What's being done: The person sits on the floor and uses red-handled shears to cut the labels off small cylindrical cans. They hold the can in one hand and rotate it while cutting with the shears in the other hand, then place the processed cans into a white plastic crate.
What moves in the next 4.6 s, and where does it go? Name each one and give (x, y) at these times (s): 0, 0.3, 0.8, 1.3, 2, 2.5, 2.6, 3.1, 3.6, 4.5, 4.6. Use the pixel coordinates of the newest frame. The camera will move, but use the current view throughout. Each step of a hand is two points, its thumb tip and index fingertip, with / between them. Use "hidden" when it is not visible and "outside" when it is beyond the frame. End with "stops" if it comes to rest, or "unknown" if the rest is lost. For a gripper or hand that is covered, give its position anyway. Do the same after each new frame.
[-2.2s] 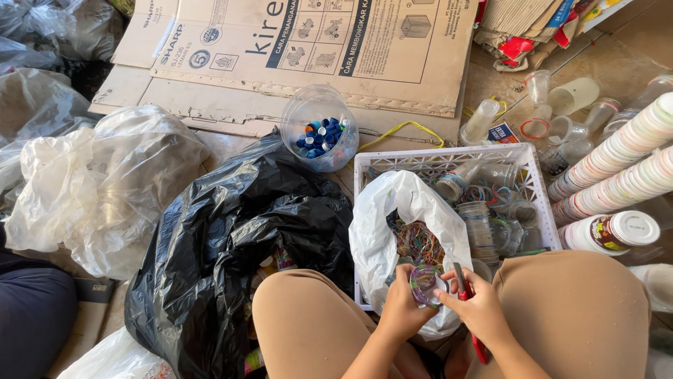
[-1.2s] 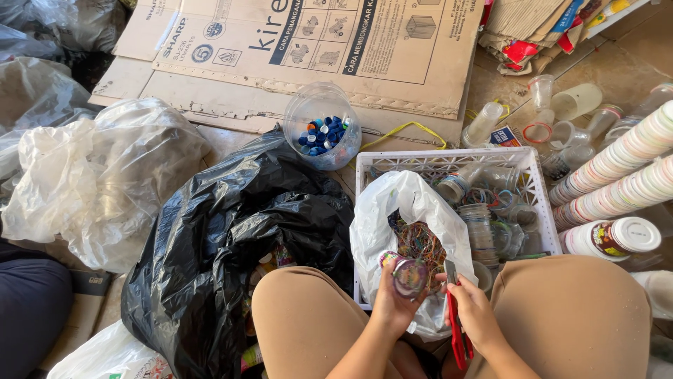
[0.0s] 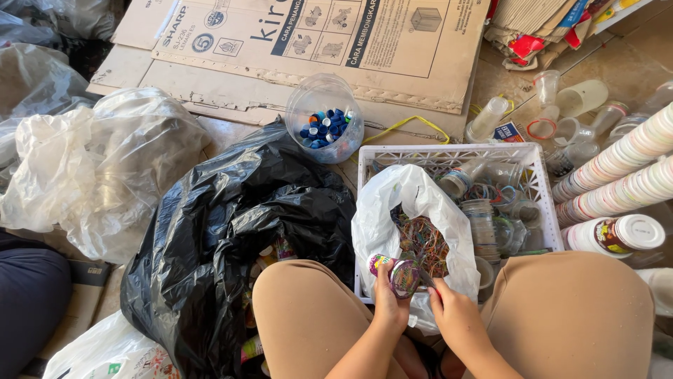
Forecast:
small white cup with purple printed label: (393, 273) (385, 272) (385, 271) (389, 271) (384, 273) (388, 269) (389, 268) (393, 263) (392, 258) (392, 259) (383, 258)
red-handled cutter: (430, 284) (424, 295) (440, 327) (435, 298) (423, 289) (439, 336) (440, 337) (439, 344) (433, 338) (439, 317) (440, 316)
left hand: (387, 264)/(394, 262) (380, 266)/(386, 262) (380, 265)/(383, 262) (383, 264)/(388, 263) (379, 265)/(385, 263) (385, 264)/(386, 261) (385, 264)/(386, 261) (386, 260)/(391, 259) (389, 251)/(390, 249) (393, 253)/(379, 248) (389, 251)/(370, 248)
right hand: (432, 296)/(433, 288) (423, 303)/(425, 298) (423, 303)/(421, 304) (427, 297)/(429, 284) (421, 296)/(423, 290) (420, 304)/(414, 305) (419, 304)/(414, 307) (414, 305)/(412, 319) (414, 297)/(410, 307) (417, 290)/(415, 288) (421, 284)/(418, 281)

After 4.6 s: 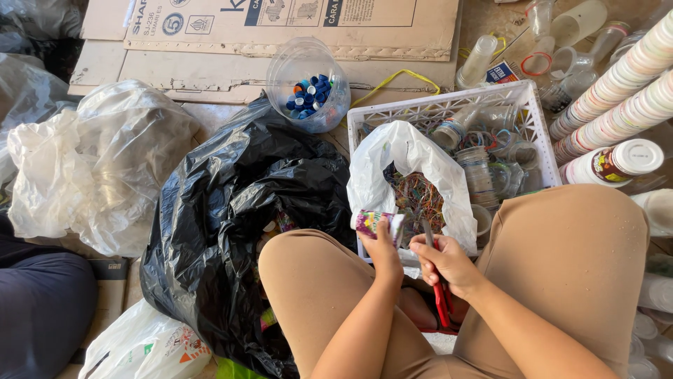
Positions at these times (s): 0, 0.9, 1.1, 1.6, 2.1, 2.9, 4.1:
small white cup with purple printed label: (380, 225) (395, 224) (395, 228) (395, 231) (388, 228) (402, 219) (386, 219)
red-handled cutter: (436, 275) (444, 269) (436, 253) (432, 250) (445, 265) (443, 264) (450, 250)
left hand: (384, 217)/(366, 217) (400, 215)/(380, 218) (396, 212)/(377, 221) (394, 215)/(384, 222) (374, 208)/(381, 216) (392, 213)/(404, 212) (388, 212)/(375, 212)
right hand: (416, 246)/(413, 243) (424, 232)/(424, 233) (418, 250)/(415, 237) (418, 247)/(420, 246) (425, 229)/(428, 230) (422, 230)/(427, 231) (427, 236)/(425, 229)

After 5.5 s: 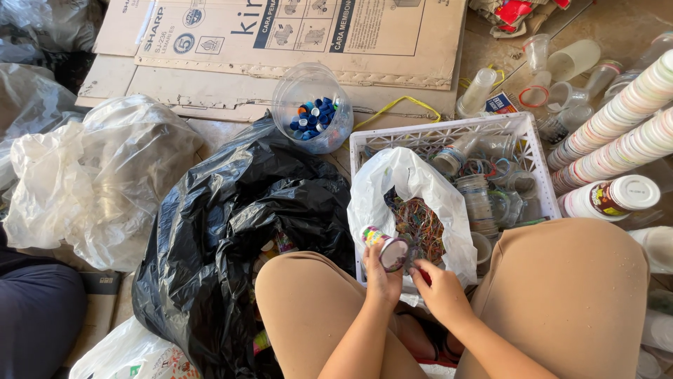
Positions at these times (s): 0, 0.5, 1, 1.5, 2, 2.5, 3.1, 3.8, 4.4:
red-handled cutter: (425, 278) (432, 302) (430, 315) (432, 316) (430, 312) (431, 309) (438, 309) (442, 305) (444, 303)
left hand: (379, 244)/(373, 240) (381, 245)/(369, 241) (382, 245)/(369, 242) (375, 246)/(375, 241) (382, 245)/(361, 247) (385, 246)/(357, 250) (396, 248)/(360, 244) (397, 246)/(359, 240) (383, 244)/(355, 242)
right hand: (413, 275)/(416, 266) (411, 278)/(407, 274) (409, 276)/(401, 281) (409, 277)/(403, 279) (411, 273)/(405, 280) (413, 270)/(407, 278) (416, 268)/(410, 280) (422, 267)/(413, 276) (429, 260)/(415, 273)

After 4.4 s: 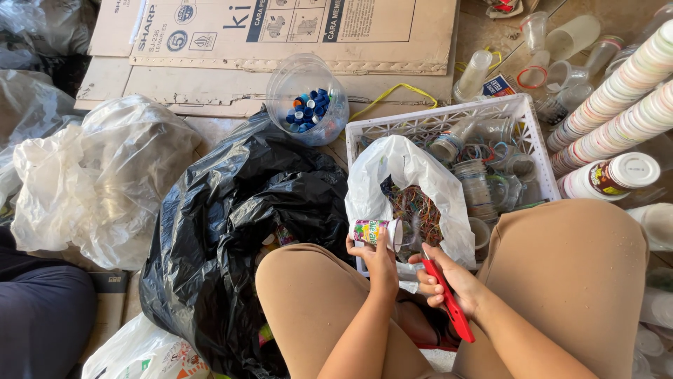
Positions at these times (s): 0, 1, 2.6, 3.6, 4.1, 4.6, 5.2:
small white cup with purple printed label: (376, 233) (396, 242) (388, 244) (423, 226) (409, 229) (402, 230) (389, 226)
red-handled cutter: (444, 290) (442, 282) hidden (442, 263) (439, 255) (448, 262) (438, 283)
left hand: (381, 233)/(353, 233) (399, 234)/(370, 230) (371, 228)/(387, 229) (395, 236)/(419, 242) (395, 233)/(417, 239) (390, 224)/(417, 243) (378, 228)/(399, 234)
right hand: (427, 247)/(414, 260) (419, 260)/(423, 262) (407, 374)/(384, 329) (417, 255)/(426, 254) (417, 258)/(427, 256) (423, 246)/(431, 240) (423, 255)/(417, 254)

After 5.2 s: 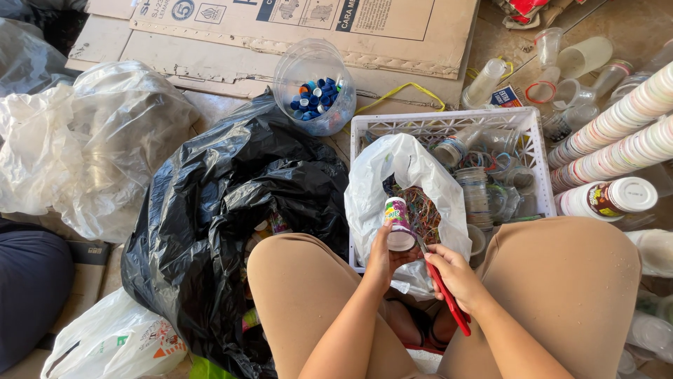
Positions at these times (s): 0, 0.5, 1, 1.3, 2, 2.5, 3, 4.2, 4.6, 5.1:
left hand: (386, 223)/(405, 232) (398, 227)/(402, 228) (384, 224)/(401, 226) (378, 224)/(401, 229) (393, 227)/(400, 221) (414, 230)/(405, 221) (410, 229)/(398, 220) (419, 232)/(393, 211) (404, 220)/(390, 211) (410, 226)/(392, 212)

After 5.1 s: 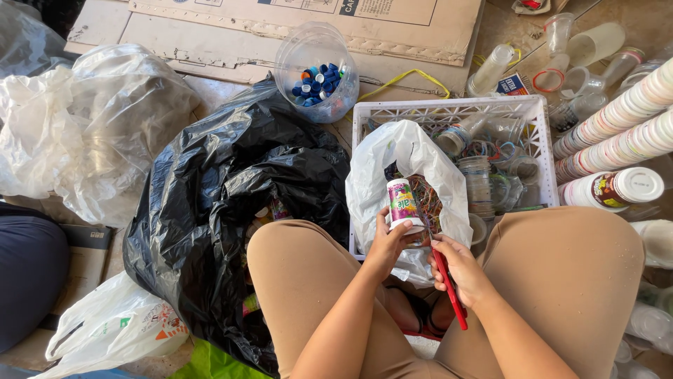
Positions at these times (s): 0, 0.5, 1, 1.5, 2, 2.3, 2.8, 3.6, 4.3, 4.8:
small white cup with purple printed label: (404, 206) (398, 205) (391, 203) (402, 209) (398, 213) (394, 213) (396, 212) (391, 207) (399, 222) (394, 207)
left hand: (412, 220)/(394, 205) (410, 223)/(384, 206) (402, 225)/(381, 201) (415, 240)/(379, 190) (401, 244)/(386, 194) (395, 243)/(384, 195) (389, 237)/(385, 195) (395, 226)/(378, 194) (394, 223)/(392, 208) (402, 234)/(384, 195)
right hand: (434, 240)/(427, 240) (433, 242)/(425, 241) (435, 245)/(429, 244) (438, 248)/(427, 246) (433, 259)/(421, 256) (429, 261)/(419, 255) (422, 262)/(413, 254) (425, 252)/(414, 249) (426, 251)/(415, 255) (428, 247)/(418, 244)

